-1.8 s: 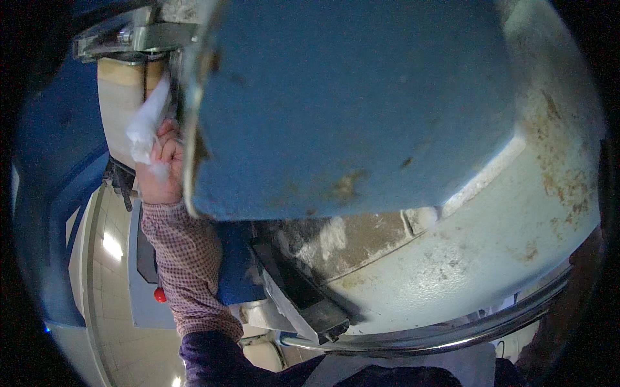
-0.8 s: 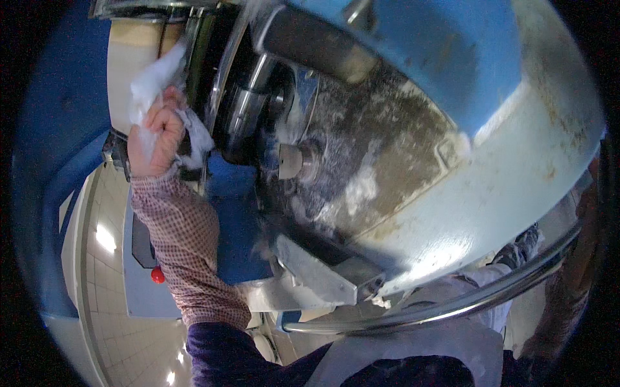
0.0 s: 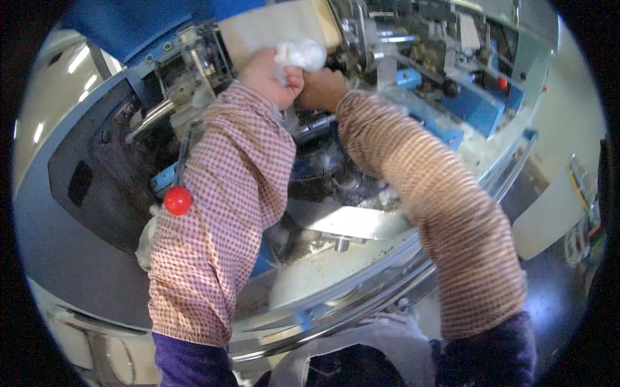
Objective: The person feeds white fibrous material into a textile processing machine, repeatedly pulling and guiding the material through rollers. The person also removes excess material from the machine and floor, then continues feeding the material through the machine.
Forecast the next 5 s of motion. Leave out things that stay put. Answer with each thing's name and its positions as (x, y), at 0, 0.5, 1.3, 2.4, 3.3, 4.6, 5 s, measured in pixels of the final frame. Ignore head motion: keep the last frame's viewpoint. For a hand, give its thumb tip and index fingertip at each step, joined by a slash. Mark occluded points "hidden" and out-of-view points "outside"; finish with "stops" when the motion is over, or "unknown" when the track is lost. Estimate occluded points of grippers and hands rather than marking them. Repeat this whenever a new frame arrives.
wad of white fiber: (302, 55) (311, 58) (311, 61) (295, 86) (271, 92) (352, 291) (224, 363)
left hand: (274, 51)/(292, 53) (276, 51)/(294, 56) (279, 51)/(295, 62) (307, 73)/(313, 77) (286, 100)/(291, 75) (343, 367)/(356, 331) outside/(237, 376)
right hand: (292, 96)/(298, 85) (289, 80)/(287, 73) (297, 93)/(296, 91) (303, 120)/(296, 93) (466, 212)/(463, 196) (470, 210)/(467, 198) (461, 197)/(456, 195)

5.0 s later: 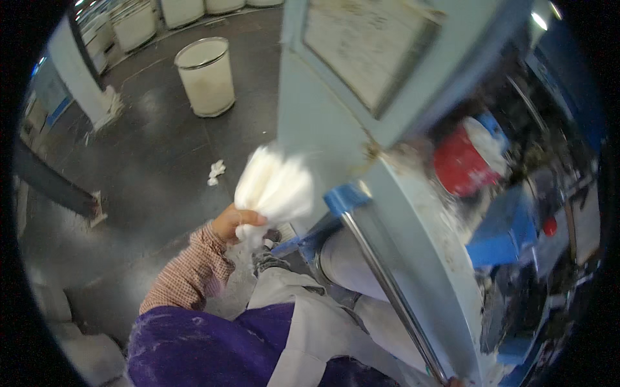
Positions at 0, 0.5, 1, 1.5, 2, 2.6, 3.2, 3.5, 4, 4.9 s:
wad of white fiber: (275, 187) (196, 81) (190, 58) hidden hidden hidden hidden hidden hidden hidden
white fiber web strand: (547, 243) (547, 243) (547, 243) (547, 243) (544, 246) (544, 236) (548, 240) (547, 239) (551, 236) (531, 214)
left hand: (259, 223)/(271, 210) (178, 73)/(195, 82) (246, 218)/(243, 223) (294, 281)/(299, 280) (535, 254)/(530, 248) (521, 269)/(520, 271) (532, 254)/(532, 247) (551, 241)/(548, 219) (560, 232)/(555, 221) (559, 216)/(556, 212)
right hand: (453, 381)/(452, 376) (457, 326)/(459, 324) (460, 346)/(462, 345) (442, 376)/(437, 380) (475, 379)/(483, 373) (534, 257)/(523, 263) (535, 260)/(533, 255) (536, 267)/(538, 273) (533, 254)/(540, 250) outside

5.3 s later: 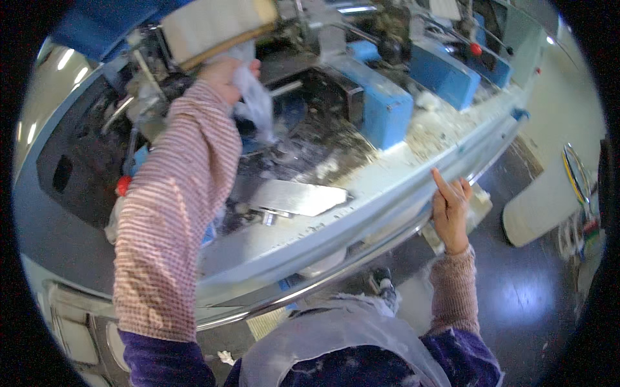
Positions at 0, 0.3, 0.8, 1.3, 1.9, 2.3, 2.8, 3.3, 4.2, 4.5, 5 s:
white fiber web strand: (252, 95) (259, 92) (260, 106) (267, 136) (278, 157) (292, 149) (281, 143) (251, 94) (236, 74) (237, 70) (198, 113)
long hank of white fiber: hidden hidden hidden hidden hidden hidden hidden hidden (323, 217) (315, 231) (278, 134)
left hand: (243, 63)/(246, 59) (245, 62)/(246, 59) (284, 149)/(305, 144) (341, 270)/(343, 248) (291, 308)/(302, 275) (170, 265)/(167, 206) (234, 140)/(235, 139) (238, 109)/(259, 115) (260, 95)/(268, 99) (259, 88)/(269, 88) (251, 129)/(280, 109)
right hand: (442, 192)/(436, 172) (442, 193)/(435, 173) (440, 195)/(436, 173) (438, 172)/(434, 150) (235, 63)/(249, 47) (248, 61)/(257, 57) (362, 232)/(356, 211) (256, 158)/(268, 147) (267, 151)/(259, 153) (276, 175)/(287, 193) outside

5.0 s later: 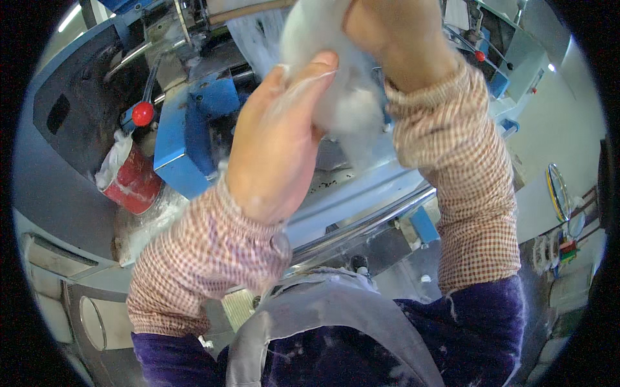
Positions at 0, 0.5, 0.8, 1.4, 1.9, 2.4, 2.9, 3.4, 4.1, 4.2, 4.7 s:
white fiber web strand: (257, 41) (257, 41) (263, 20) (262, 38) (262, 38) (262, 38) (262, 38) (261, 32) outside outside outside
long hank of white fiber: (334, 73) (402, 277) hidden hidden hidden hidden hidden hidden hidden hidden hidden
small white fiber tuft: hidden hidden (275, 25) (304, 79) (329, 121) (340, 139) hidden hidden hidden hidden hidden
left hand: (317, 60)/(329, 59) (319, 248)/(337, 202) (277, 88)/(309, 72) (291, 119)/(318, 93) (310, 160)/(340, 136) (335, 190)/(357, 176) (260, 111)/(303, 89) (273, 90)/(282, 88) outside outside outside
right hand: outside (415, 269)/(398, 261) (346, 277)/(346, 273) (336, 281)/(327, 274) (357, 280)/(348, 271) (350, 144)/(335, 122) (402, 268)/(399, 262) (340, 275)/(338, 265) (312, 14)/outside outside outside

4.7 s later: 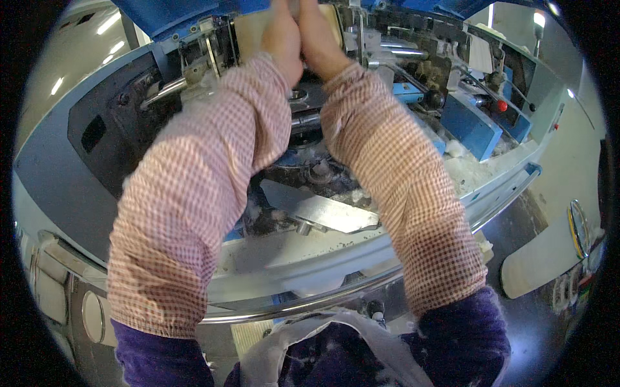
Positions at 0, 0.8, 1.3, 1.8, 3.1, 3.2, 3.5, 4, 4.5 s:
white fiber web strand: (294, 28) (288, 36) (303, 38) (311, 44) (293, 45) (296, 47) (306, 57) (321, 72) (326, 80)
left hand: outside (275, 23)/(290, 24) (310, 59)/(302, 46) (305, 47)/(310, 47) (283, 28)/(287, 23) (279, 26)/(286, 17) (312, 45)/(312, 20) (312, 60)/(310, 53) (289, 33)/(286, 31)
right hand: outside (297, 37)/(288, 21) outside (322, 35)/(302, 36) (306, 42)/(292, 33) (308, 40)/(290, 32) outside outside/(312, 5) (312, 42)/(292, 45)

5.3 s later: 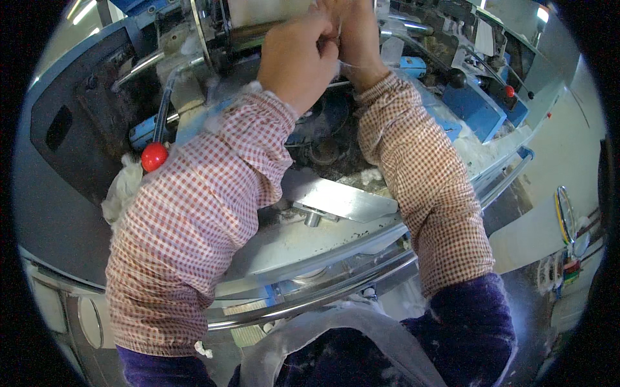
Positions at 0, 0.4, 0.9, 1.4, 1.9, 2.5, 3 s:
white fiber web strand: (341, 60) (305, 40) (291, 34) (296, 32) (302, 30) (301, 28) outside
left hand: (330, 43)/(325, 32) (302, 25)/(298, 31) (261, 38)/(262, 42) (280, 109)/(283, 89) (299, 152)/(289, 131) (296, 28)/(284, 46) outside
right hand: outside (305, 28)/(300, 39) (316, 21)/(310, 28) (315, 19)/(312, 25) (320, 20)/(319, 25) (321, 24)/(317, 30) (312, 20)/(301, 3)

